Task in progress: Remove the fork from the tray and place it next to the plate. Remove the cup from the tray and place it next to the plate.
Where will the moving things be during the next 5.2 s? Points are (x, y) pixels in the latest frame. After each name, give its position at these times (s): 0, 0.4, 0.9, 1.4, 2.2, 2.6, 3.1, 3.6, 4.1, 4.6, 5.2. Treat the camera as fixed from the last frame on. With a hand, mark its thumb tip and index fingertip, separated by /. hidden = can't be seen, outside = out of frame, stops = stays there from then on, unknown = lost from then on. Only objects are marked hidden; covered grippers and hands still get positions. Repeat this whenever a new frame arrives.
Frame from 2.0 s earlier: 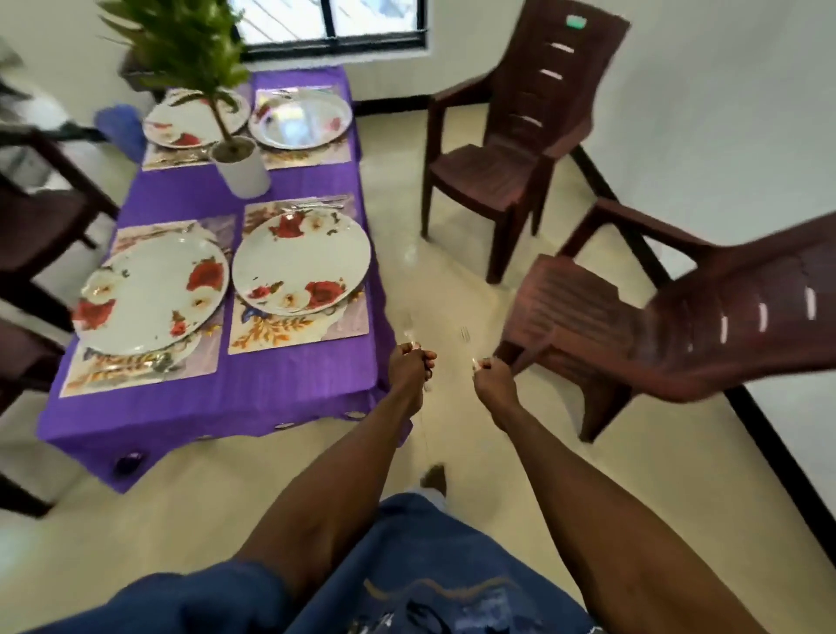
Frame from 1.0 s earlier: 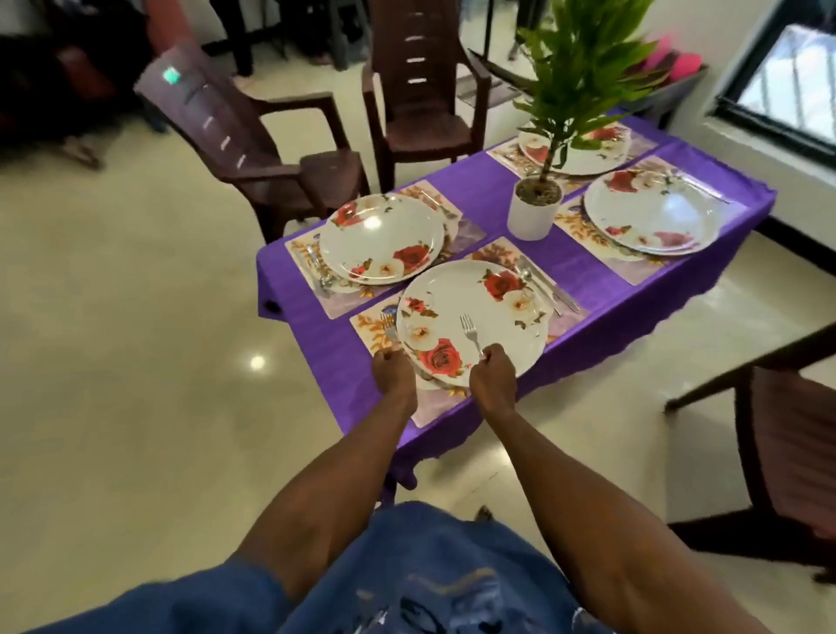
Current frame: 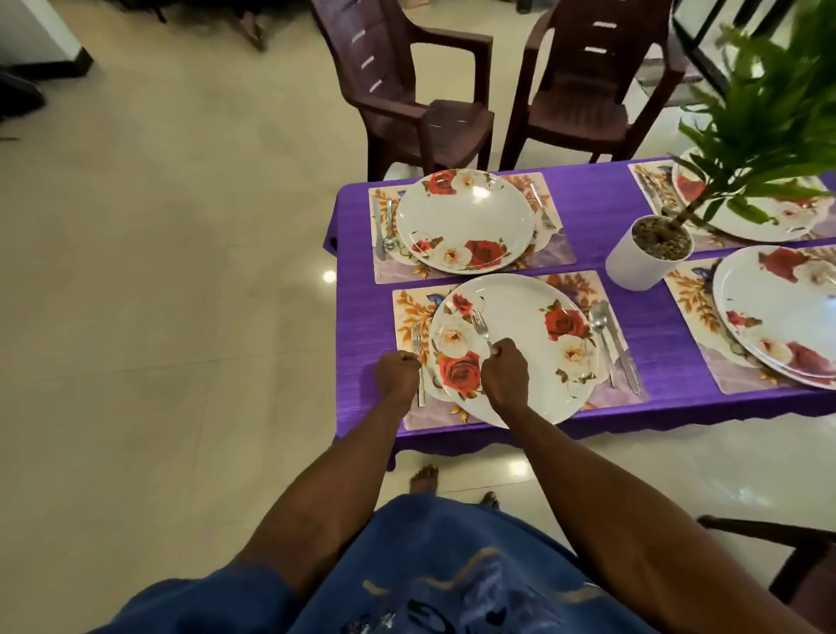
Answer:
silver fork: (485, 332) (488, 333) (506, 328) (690, 326) (726, 336) (723, 333) (721, 330) (730, 337) hidden hidden hidden
left hand: (413, 363)/(415, 361) (410, 360)/(413, 363) (438, 325)/(435, 328) (596, 336)/(590, 331) (695, 344)/(686, 352) (685, 348)/(676, 356) (686, 347)/(676, 354) (702, 343)/(691, 351) (813, 344)/(799, 344) outside outside
right hand: (489, 353)/(493, 350) (500, 354)/(498, 353) (518, 342)/(516, 338) (681, 361)/(685, 347) (724, 380)/(732, 351) (721, 383)/(720, 345) (720, 371)/(719, 343) (755, 366)/(761, 347) outside outside outside

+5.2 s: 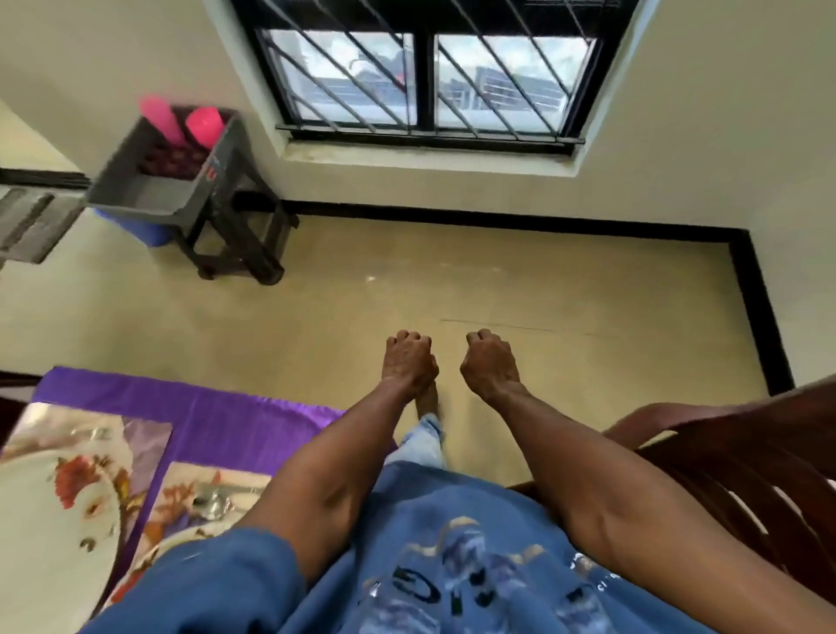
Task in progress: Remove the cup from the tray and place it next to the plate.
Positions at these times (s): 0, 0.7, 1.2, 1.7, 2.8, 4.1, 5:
pink plastic cup: (159, 115) (159, 115) (159, 115) (159, 115) (149, 112) (57, 210) outside
left hand: (430, 356)/(425, 349) (388, 248)/(388, 249) (318, 192)/(315, 194) (261, 153)/(257, 158) (127, 113)/(131, 115) (73, 176)/(42, 209) outside
right hand: (475, 354)/(471, 341) (427, 213)/(425, 216) (348, 150)/(348, 158) (287, 113)/(288, 120) (140, 96)/(160, 105) (53, 187)/(58, 183) outside

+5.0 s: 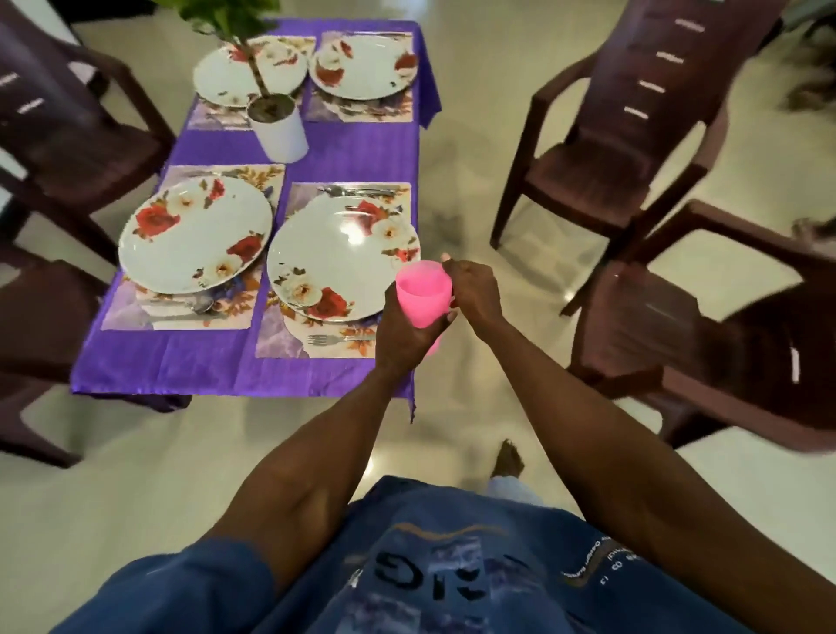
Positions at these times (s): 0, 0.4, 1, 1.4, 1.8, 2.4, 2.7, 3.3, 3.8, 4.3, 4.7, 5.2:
pink plastic cup: (425, 290) (420, 231) (322, 194) (295, 197) (304, 165) (292, 129) (281, 113) (292, 167) (281, 177) stops
pink plastic cup: hidden hidden hidden hidden hidden (326, 154) (328, 171) (331, 185) (331, 190) (331, 191) (335, 184) (354, 122)
left hand: (456, 316)/(403, 279) (462, 234)/(398, 229) (364, 179)/(306, 191) (335, 174)/(276, 186) (351, 146)/(302, 168) (347, 140)/(303, 165) (342, 151)/(302, 183) (347, 162)/(304, 202) (346, 171)/(303, 203) (348, 174)/(305, 206) (354, 168)/(309, 200) (378, 113)/(331, 128)
right hand: (445, 255)/(445, 288) (417, 203)/(437, 209) (325, 171)/(321, 170) (295, 179)/(292, 172) (303, 135)/(308, 142) (295, 93)/(277, 94) (285, 85)/(271, 76) (304, 160)/(280, 138) (296, 167)/(265, 140) (296, 167)/(262, 137) (304, 157)/(277, 124) (324, 111)/(342, 98)

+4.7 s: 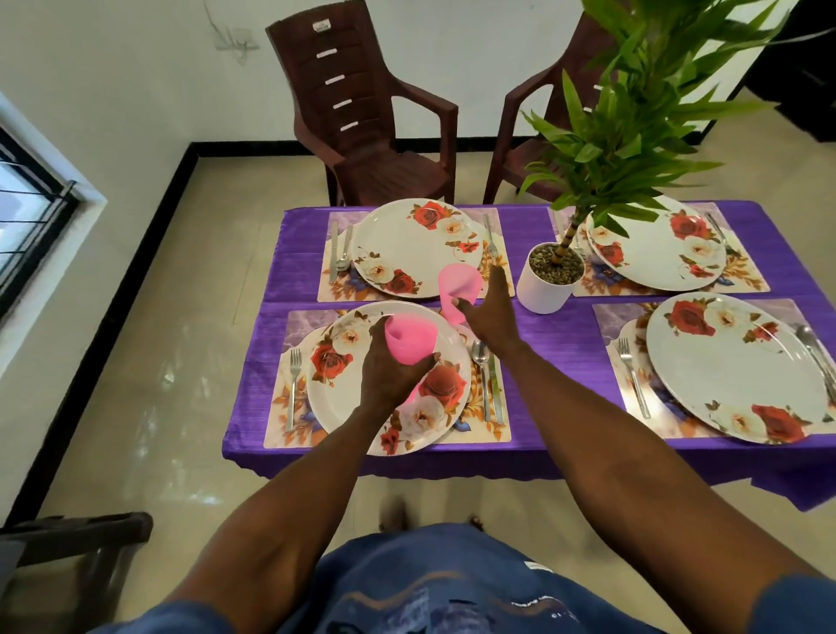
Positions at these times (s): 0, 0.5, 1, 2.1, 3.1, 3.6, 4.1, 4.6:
pink plastic cup: (410, 339) (498, 343) (698, 363) (783, 255) (786, 273) (779, 270) stops
pink plastic cup: hidden hidden hidden hidden (793, 297) (792, 296) (807, 299) outside
left hand: (439, 355)/(387, 317) (527, 370)/(485, 319) (757, 399)/(699, 340) (826, 280)/(773, 239) (829, 303)/(768, 283) (830, 305)/(766, 281) outside/(782, 282) outside
right hand: (455, 303)/(494, 268) (504, 307)/(528, 323) (709, 356)/(735, 353) (818, 239)/(808, 223) (809, 286)/(812, 250) (800, 285)/(806, 250) (812, 297)/(834, 251) outside

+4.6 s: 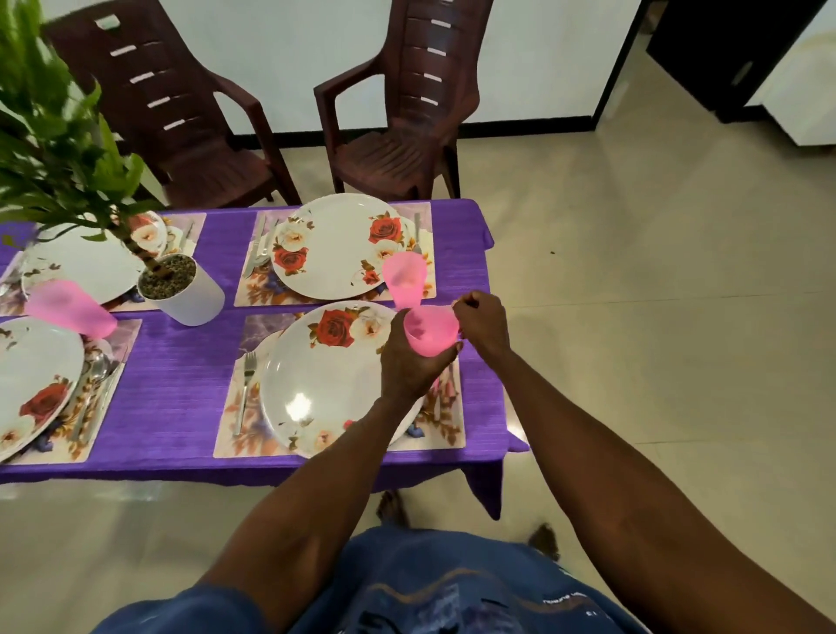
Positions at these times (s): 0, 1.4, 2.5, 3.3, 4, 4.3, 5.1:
pink plastic cup: (431, 329) (593, 161) (454, 101) (350, 127) (298, 180) (285, 203) (265, 212)
left hand: (462, 346)/(415, 311) (628, 164)/(589, 146) (480, 86)/(447, 94) (367, 97)/(341, 118) (301, 141)/(294, 171) (282, 164)/(281, 192) (253, 170)/(260, 195)
right hand: (459, 307)/(460, 318) (611, 155)/(603, 156) (457, 91)/(461, 84) (337, 109)/(347, 109) (285, 160)/(282, 159) (270, 185)/(266, 182) (253, 199)/(243, 204)

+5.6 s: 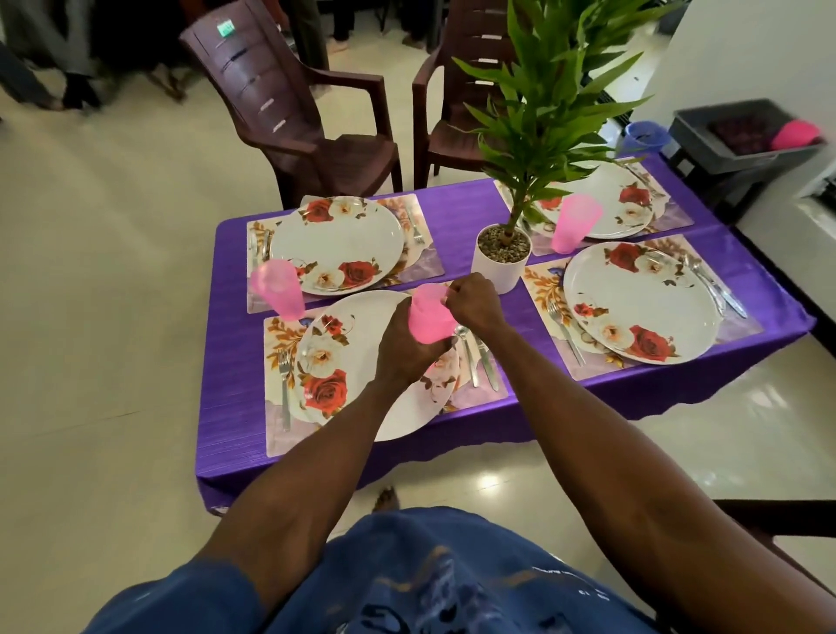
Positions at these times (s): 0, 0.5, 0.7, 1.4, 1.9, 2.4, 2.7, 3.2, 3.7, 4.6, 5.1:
pink plastic cup: (432, 309) (425, 270) (443, 232) (438, 273) stops
pink plastic cup: hidden (419, 316) (399, 318) (379, 309) (379, 313) (412, 312) (477, 311) (651, 323) (724, 272) (712, 208) (702, 213)
left hand: (457, 338)/(415, 298) (443, 310)/(400, 274) (424, 313)/(376, 285) (403, 310)/(358, 283) (402, 316)/(360, 284) (438, 314)/(400, 287) (502, 314)/(461, 283) (678, 323)/(623, 295) (658, 281)/(652, 279) (665, 250)/(658, 250) (663, 253)/(651, 249)
right hand: (450, 297)/(459, 306) (410, 284)/(436, 252) (427, 233)/(464, 207) (423, 285)/(454, 253) (419, 290)/(464, 252) (468, 292)/(466, 299) (510, 325)/(500, 314) (637, 340)/(658, 311) (704, 279)/(743, 260) (704, 221)/(722, 197) (695, 226)/(705, 203)

